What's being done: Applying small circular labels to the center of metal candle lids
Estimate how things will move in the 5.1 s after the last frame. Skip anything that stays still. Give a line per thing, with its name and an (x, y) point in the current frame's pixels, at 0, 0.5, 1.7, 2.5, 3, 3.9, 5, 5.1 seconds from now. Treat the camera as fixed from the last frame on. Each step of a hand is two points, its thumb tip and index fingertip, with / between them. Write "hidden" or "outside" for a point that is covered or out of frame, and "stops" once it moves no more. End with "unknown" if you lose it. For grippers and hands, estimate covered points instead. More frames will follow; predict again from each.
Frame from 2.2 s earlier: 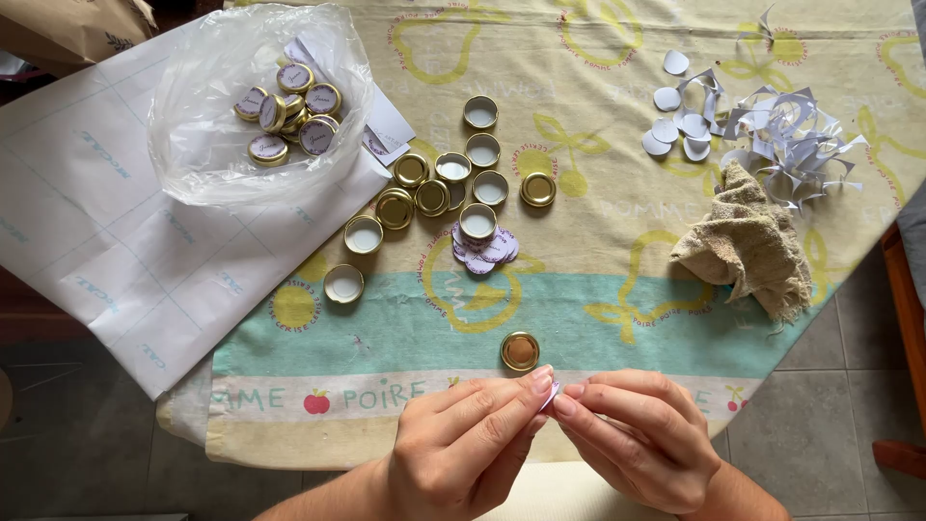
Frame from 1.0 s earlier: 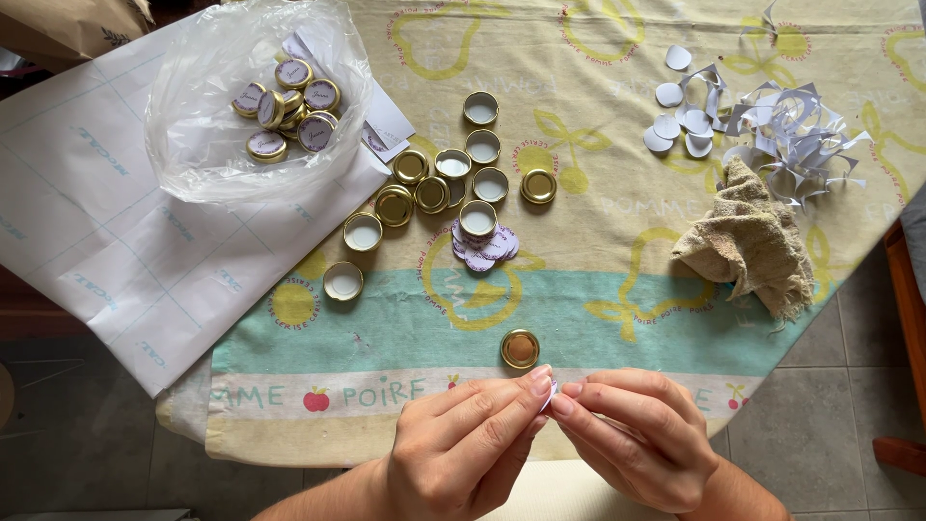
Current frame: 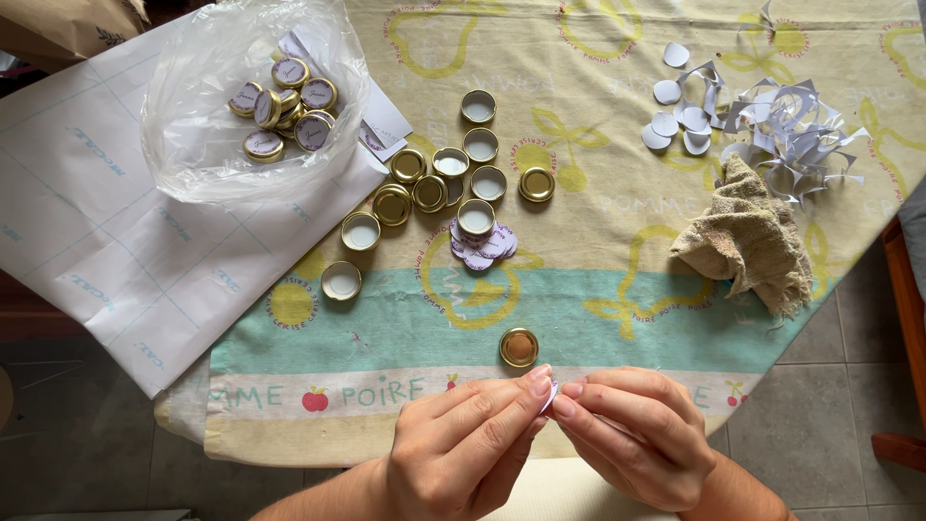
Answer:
round lilac printed label: (548, 397) (550, 398) (549, 398) (547, 398) (534, 377) stops
left hand: (534, 413)/(543, 388) (537, 414)/(545, 388) (536, 415)/(544, 389) (534, 414)/(542, 389) (515, 397)/(529, 370) (533, 389)/(534, 367) stops
right hand: (561, 407)/(563, 400) (561, 406)/(562, 401) (564, 410)/(562, 402) (560, 410)/(561, 402) (553, 395)/(543, 389) (548, 383)/(544, 384) stops

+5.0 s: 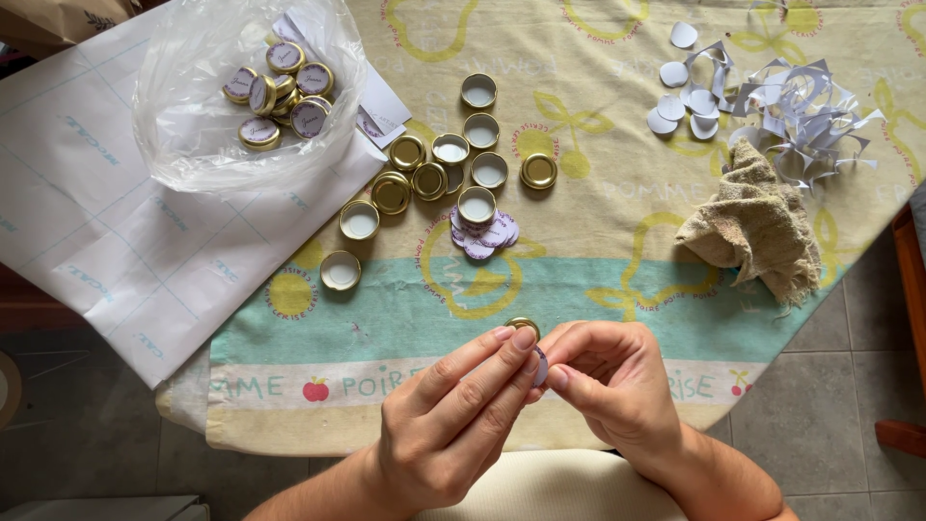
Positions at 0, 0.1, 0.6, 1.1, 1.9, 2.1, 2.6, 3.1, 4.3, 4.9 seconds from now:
round white backing paper: hidden hidden hidden hidden hidden hidden hidden (537, 359) (556, 357) (689, 148)
left hand: (529, 386)/(536, 364) (532, 387)/(539, 366) (530, 385)/(533, 366) (529, 391)/(535, 369) (529, 395)/(535, 365) (530, 397)/(536, 367) (529, 398)/(535, 365) (523, 375)/(523, 368) (529, 353)/(528, 362) (512, 367)/(524, 375)
right hand: (548, 377)/(544, 376) (546, 375)/(543, 377) (547, 380)/(542, 380) (542, 378)/(538, 378) (555, 385)/(552, 382) (553, 386)/(554, 381) (557, 382)/(551, 372) (557, 387)/(546, 370) (576, 376)/(575, 372) (566, 332)/(563, 319)

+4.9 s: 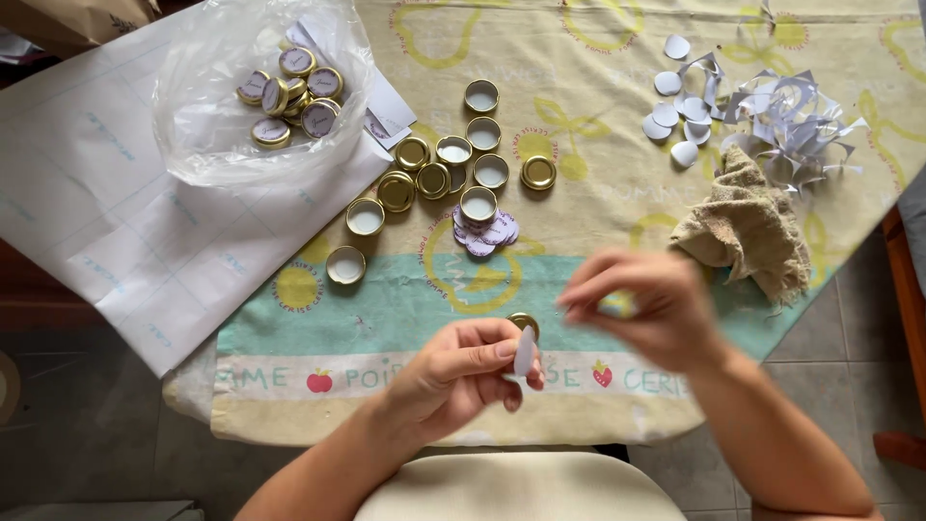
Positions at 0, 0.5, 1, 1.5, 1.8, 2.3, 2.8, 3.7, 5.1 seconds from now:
round lilac printed label: (524, 350) (514, 362) (558, 310) (527, 330) stops
left hand: (512, 353)/(524, 362) (514, 372)/(531, 369) (485, 357)/(490, 318) (518, 344)/(517, 303) (519, 342)/(513, 317) (516, 336)/(510, 330) (516, 335)/(510, 329) (515, 342)/(515, 298) (515, 339)/(512, 307)
right hand: (564, 321)/(562, 308) (533, 350)/(533, 346) (578, 313)/(577, 318) (542, 332)/(544, 334) (539, 329)/(542, 333) (539, 329)/(545, 334) (537, 329)/(542, 330) (565, 352)/(540, 337) (549, 338)/(543, 304)

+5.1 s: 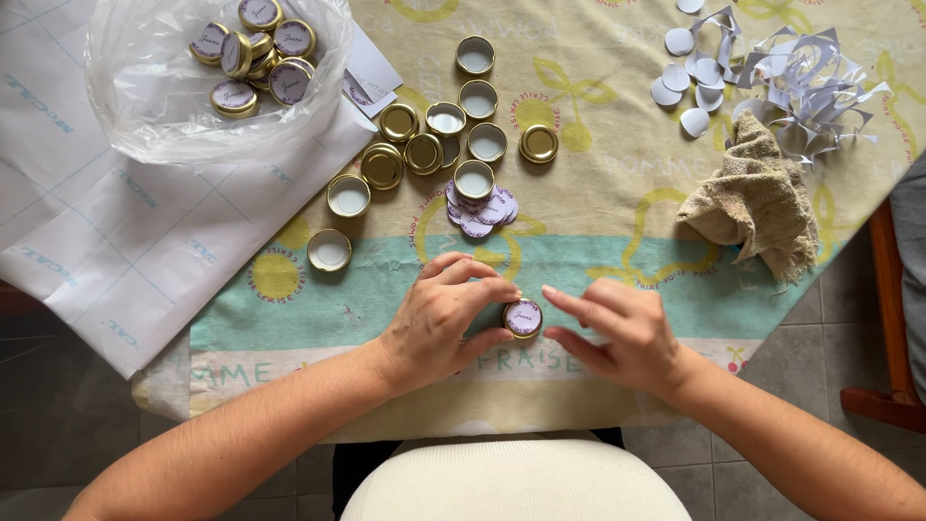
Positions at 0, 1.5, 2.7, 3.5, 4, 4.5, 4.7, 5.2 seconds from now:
round lilac printed label: (524, 317) (572, 345) (521, 318) stops
left hand: (515, 331)/(511, 298) (509, 333)/(518, 286) (512, 339)/(497, 347) (515, 339)/(503, 345) (515, 338)/(505, 344) (520, 340)/(514, 330) (526, 351)/(527, 282) (521, 344)/(516, 260)
right hand: (551, 330)/(546, 294) (529, 339)/(530, 341) (521, 304)/(525, 302) (522, 303)/(525, 302) (519, 302)/(525, 301) (553, 292)/(547, 292) (562, 343)/(539, 323) (540, 339)/(530, 324)

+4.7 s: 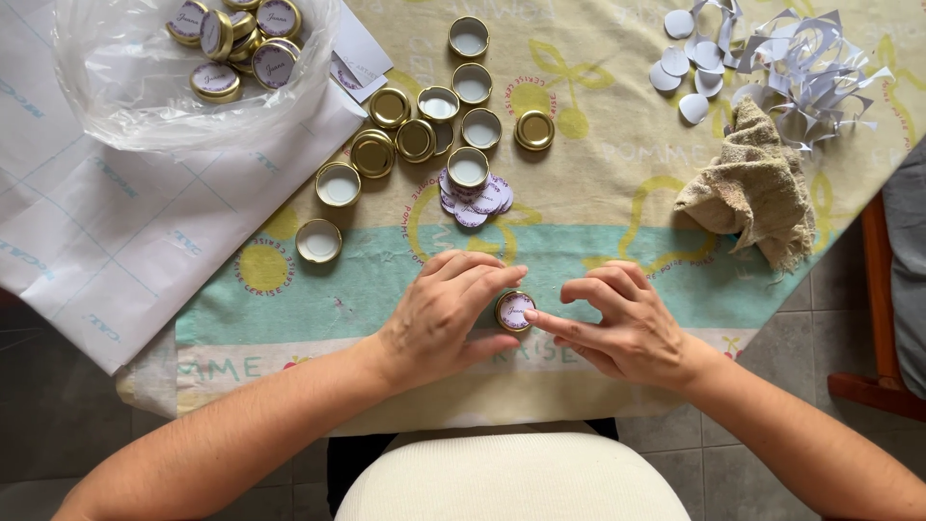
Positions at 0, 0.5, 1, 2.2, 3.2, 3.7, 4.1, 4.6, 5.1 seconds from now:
round lilac printed label: (515, 310) (512, 311) (511, 310) (544, 304) (548, 329) (555, 306) (552, 297) stops
gold metal candle lid: (515, 311) (511, 311) (512, 311) (543, 300) (547, 324) (553, 302) (548, 295) stops
left hand: (523, 343)/(524, 273) (518, 337)/(513, 251) (512, 337)/(509, 248) (543, 299)/(544, 279) (540, 336)/(544, 306) (540, 309)/(545, 284) (534, 297)/(536, 275) (529, 290)/(533, 271) (532, 274)/(534, 291)
right hand: (559, 335)/(537, 315) (538, 331)/(527, 316) (523, 330)/(522, 311) (547, 302)/(543, 283) (555, 323)/(560, 310) (560, 303)/(556, 279) (551, 317)/(550, 275) (554, 321)/(553, 266) (555, 313)/(567, 287)

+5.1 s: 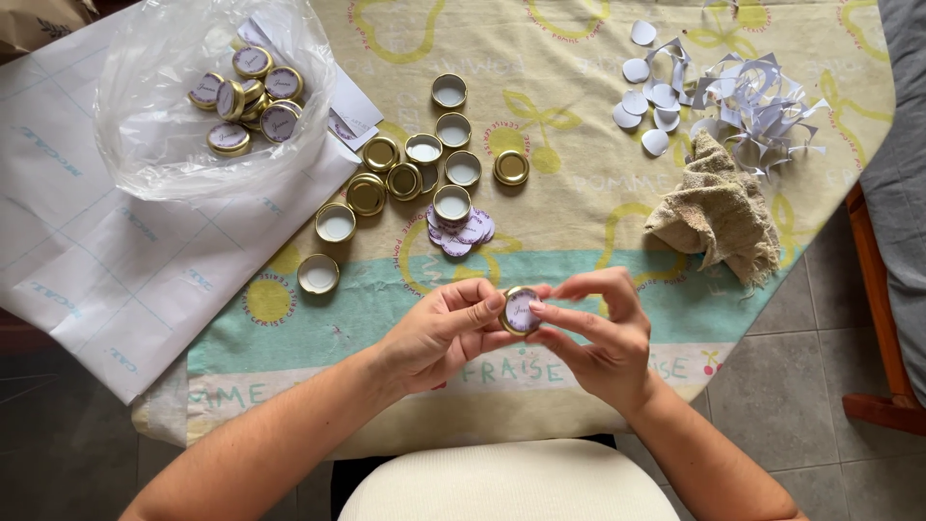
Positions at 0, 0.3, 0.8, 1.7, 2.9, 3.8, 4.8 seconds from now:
round lilac printed label: (522, 311) (527, 317) (532, 327) (532, 327) (531, 330) (532, 338) (637, 220)
gold metal candle lid: (521, 311) (525, 317) (529, 327) (529, 327) (526, 330) (528, 338) (637, 221)
crumpled beige rag: (715, 211) (715, 211) (715, 211) (715, 211) (715, 211) (715, 211) (740, 204)
left hand: (507, 295)/(511, 311) (504, 309)/(530, 279) (514, 331)/(538, 300) (513, 335)/(534, 296) (514, 351)/(532, 302) (515, 362)/(532, 307) (639, 199)/(674, 201)
right hand: (531, 330)/(538, 305) (519, 355)/(525, 319) (524, 357)/(523, 342) (538, 348)/(529, 361) (539, 348)/(538, 357) (521, 369)/(529, 319) (767, 208)/(774, 217)

